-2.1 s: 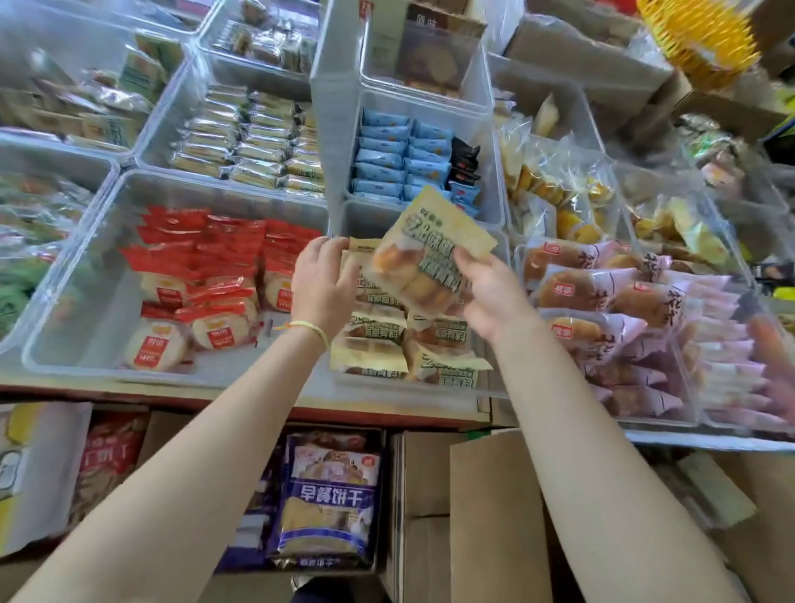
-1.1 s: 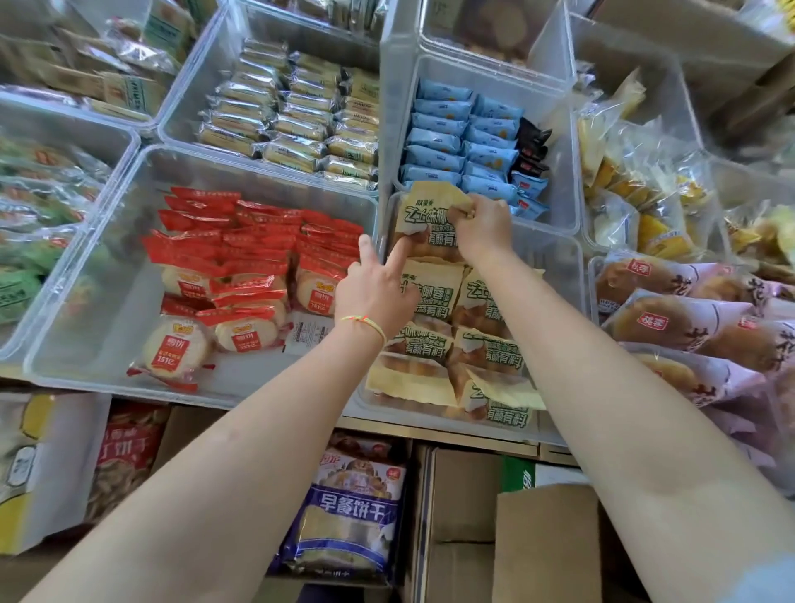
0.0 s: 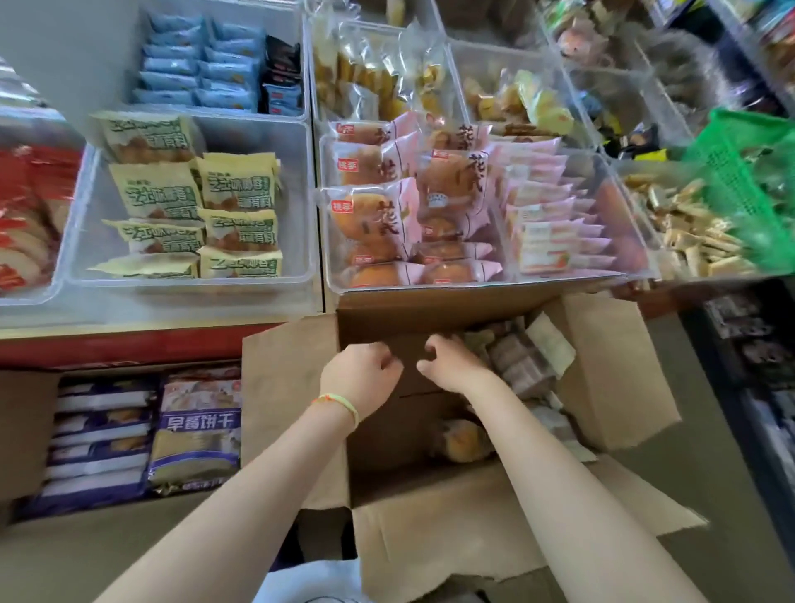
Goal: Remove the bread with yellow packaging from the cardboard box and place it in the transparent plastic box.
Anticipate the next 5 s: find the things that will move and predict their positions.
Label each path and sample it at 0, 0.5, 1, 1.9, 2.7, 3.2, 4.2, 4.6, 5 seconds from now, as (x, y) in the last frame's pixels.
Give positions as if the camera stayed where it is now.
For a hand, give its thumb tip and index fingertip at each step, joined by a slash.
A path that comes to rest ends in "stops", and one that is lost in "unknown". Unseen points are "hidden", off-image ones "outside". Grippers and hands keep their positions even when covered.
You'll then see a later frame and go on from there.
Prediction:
yellow packaged bread: (528, 357) (542, 349) (543, 354) (493, 393) (152, 263) (200, 89) (224, 124) stops
left hand: (393, 356)/(382, 374) (439, 399)/(439, 406) (456, 403)/(459, 413) (457, 340)/(451, 336) (89, 217)/(143, 258) (146, 230)/(138, 190) (155, 222)/(141, 209) (208, 259)/(212, 259) (355, 397)/(348, 387)
right hand: (419, 361)/(427, 353) (512, 383)/(506, 340) (499, 376)/(499, 334) (472, 320)/(461, 339) (131, 267)/(187, 236) (204, 92)/(244, 91) (242, 152)/(270, 114) (245, 303)/(236, 324) (416, 413)/(421, 409)

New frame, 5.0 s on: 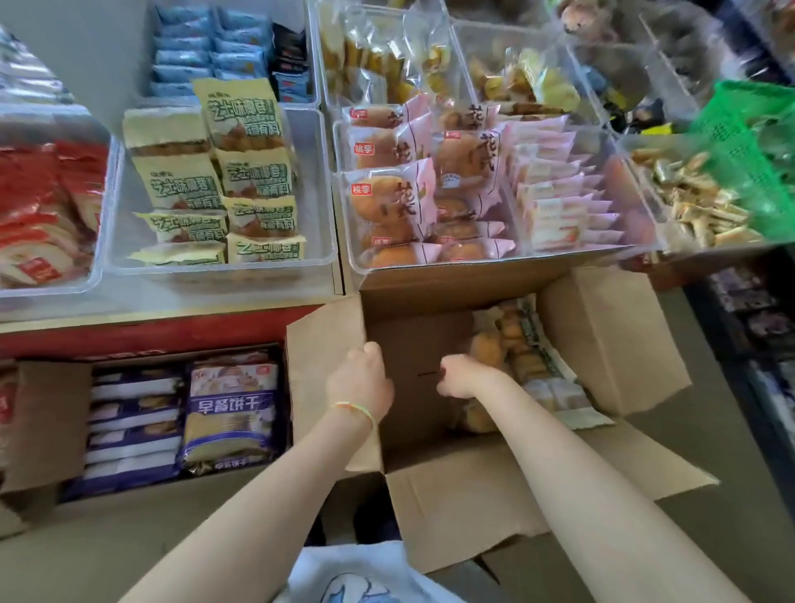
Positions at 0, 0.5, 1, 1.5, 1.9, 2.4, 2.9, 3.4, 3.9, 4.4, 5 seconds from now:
yellow packaged bread: (476, 416) (487, 400) (430, 370) (384, 344) (257, 285) (226, 314) (232, 252) (163, 196) (211, 129) (156, 137) (164, 148)
left hand: (381, 372)/(374, 363) (372, 376)/(369, 360) (377, 369)/(375, 376) (370, 312)/(379, 313) (222, 283)/(244, 271) (33, 225)/(71, 185) (219, 254)/(219, 241) (129, 160)/(128, 184) (118, 148)/(132, 129) (99, 96)/(133, 108) (157, 201)/(164, 156)
right hand: (437, 386)/(442, 383) (477, 402)/(464, 397) (459, 348)/(461, 353) (420, 309)/(403, 307) (200, 331)/(217, 335) (262, 241)/(215, 252) (272, 180)/(230, 176) (151, 240)/(179, 198) (197, 168)/(224, 138) (158, 168)/(178, 138) (182, 158)/(223, 132)

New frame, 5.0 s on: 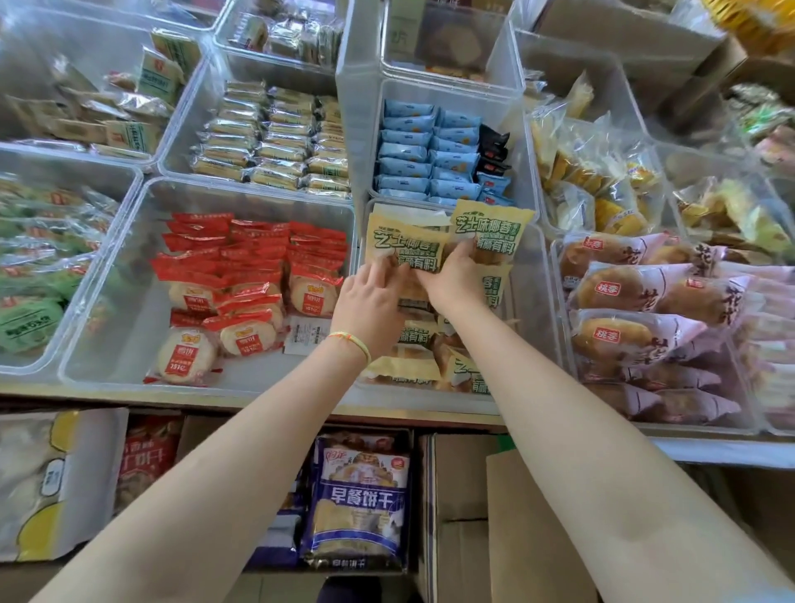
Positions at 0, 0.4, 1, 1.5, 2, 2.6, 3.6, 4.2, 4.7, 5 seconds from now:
yellow packaged bread: (405, 252) (399, 287) (399, 287) (399, 287) (399, 287) (399, 287) (406, 259) (405, 291) stops
yellow packaged bread: (772, 602) (772, 602) (772, 602) (765, 602) outside (660, 497) (479, 296) (488, 306) stops
yellow packaged bread: hidden hidden hidden hidden hidden hidden hidden hidden outside (654, 560)
left hand: (391, 306)/(404, 261) (476, 343)/(481, 343) (585, 545)/(575, 511) (593, 535)/(573, 511) (701, 541)/(689, 500) (643, 473)/(623, 466) (410, 312)/(440, 242) (474, 374)/(483, 346) (612, 535)/(585, 473) (577, 535)/(567, 491)
right hand: (418, 264)/(457, 242) (495, 423)/(503, 447) (679, 562)/(667, 509) (693, 549)/(678, 547) (744, 563)/(731, 564) (681, 466)/(686, 426) (487, 287)/(519, 277) (559, 333)/(553, 379) (680, 591)/outside (663, 575)/(669, 521)

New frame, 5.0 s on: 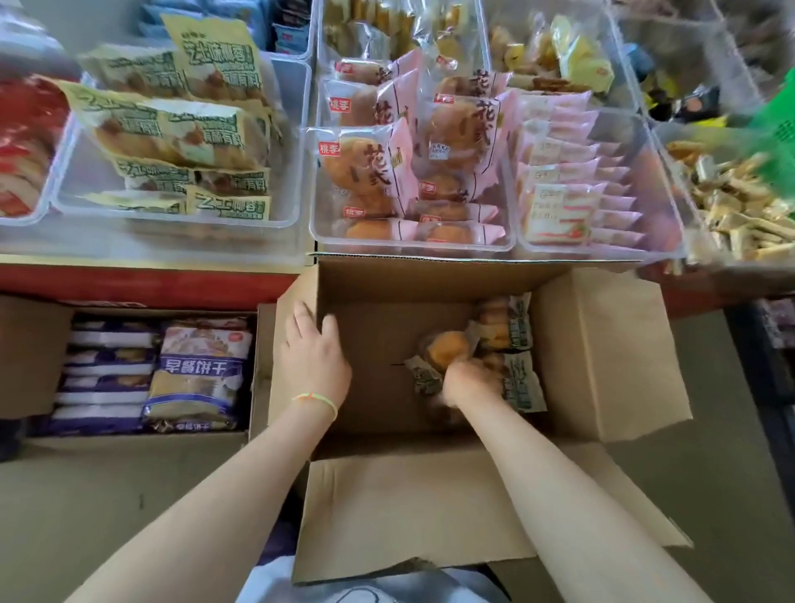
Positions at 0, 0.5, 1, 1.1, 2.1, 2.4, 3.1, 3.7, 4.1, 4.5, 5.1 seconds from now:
yellow packaged bread: (435, 385) (416, 373) (362, 318) (322, 299) (118, 154) (116, 125) (115, 137) (115, 161) stops
yellow packaged bread: (448, 348) (448, 348) (448, 348) (448, 348) (448, 348) (448, 348) (448, 348) (448, 348) (438, 349) (402, 354) (288, 327)
left hand: (329, 354)/(327, 319) (327, 350)/(324, 334) (362, 312)/(351, 297) (311, 291)/(311, 281) (70, 145)/(101, 145) (76, 109)/(91, 115) (93, 141)/(78, 115) (275, 257)/(275, 240) (355, 352)/(344, 321) (369, 328)/(353, 313) (249, 268)/(266, 285)
right hand: (444, 398)/(466, 358) (414, 386)/(439, 349) (386, 314)/(376, 295) (352, 289)/(338, 277) (121, 148)/(155, 137) (124, 113)/(156, 108) (140, 148)/(163, 135) (328, 328)/(326, 345) (438, 378)/(434, 334) (400, 352)/(415, 329) (310, 263)/(294, 307)

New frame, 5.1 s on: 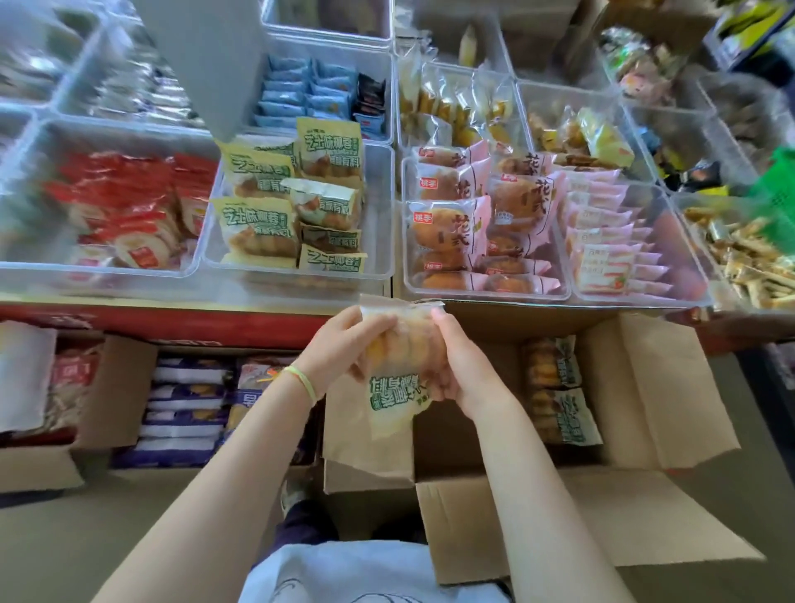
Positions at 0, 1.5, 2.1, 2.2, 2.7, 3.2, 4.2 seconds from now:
yellow packaged bread: (257, 226) (257, 226) (257, 226) (250, 222) (264, 189) (257, 198) (245, 191)
yellow packaged bread: (400, 361) (241, 218) (280, 242) (287, 216) (249, 225) (246, 238) (240, 228)
left hand: (395, 313)/(383, 325) (241, 238)/(249, 234) (207, 201)/(195, 171) (235, 224)/(239, 190) (234, 182)/(242, 180) (235, 176)/(243, 177) (330, 313)/(323, 320)
right hand: (431, 309)/(411, 343) (198, 221)/(209, 238) (282, 226)/(288, 229) (284, 212)/(296, 210) (242, 243)/(250, 219) (239, 256)/(269, 232) (347, 301)/(347, 326)

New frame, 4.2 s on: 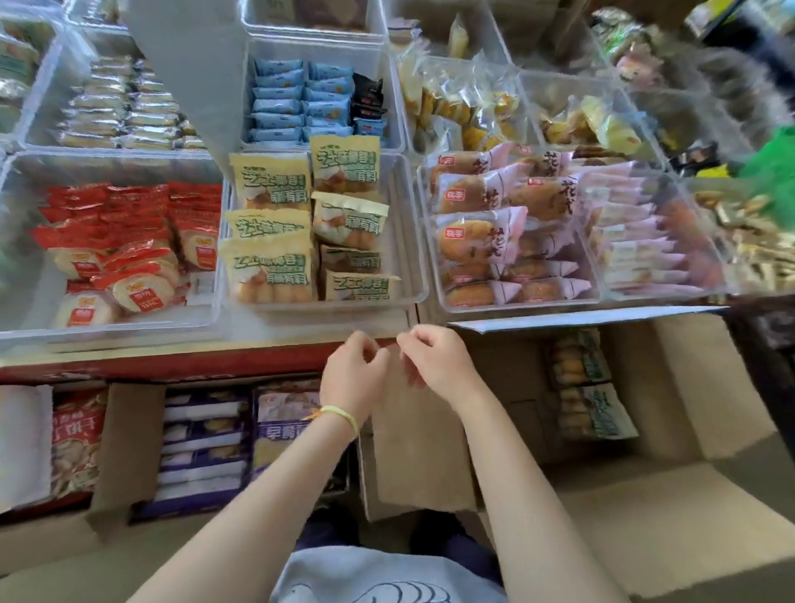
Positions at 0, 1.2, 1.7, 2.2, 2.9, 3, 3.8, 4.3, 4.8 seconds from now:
yellow packaged bread: (594, 412) (594, 418) (628, 436) (638, 388) (387, 286) (378, 248) (350, 238) (353, 244) (353, 244)
left hand: (383, 351)/(376, 359) (564, 445)/(552, 439) (612, 421)/(600, 414) (617, 360)/(602, 358) (348, 257)/(358, 275) (297, 250)/(317, 276) (311, 279)/(300, 281) (352, 298)/(356, 304) (540, 398)/(532, 379)
right hand: (404, 338)/(407, 365) (605, 411)/(593, 409) (652, 393)/(635, 409) (673, 372)/(637, 360) (394, 294)/(408, 296) (382, 255)/(404, 259) (337, 259)/(357, 229) (395, 275)/(395, 290) (572, 370)/(586, 358)

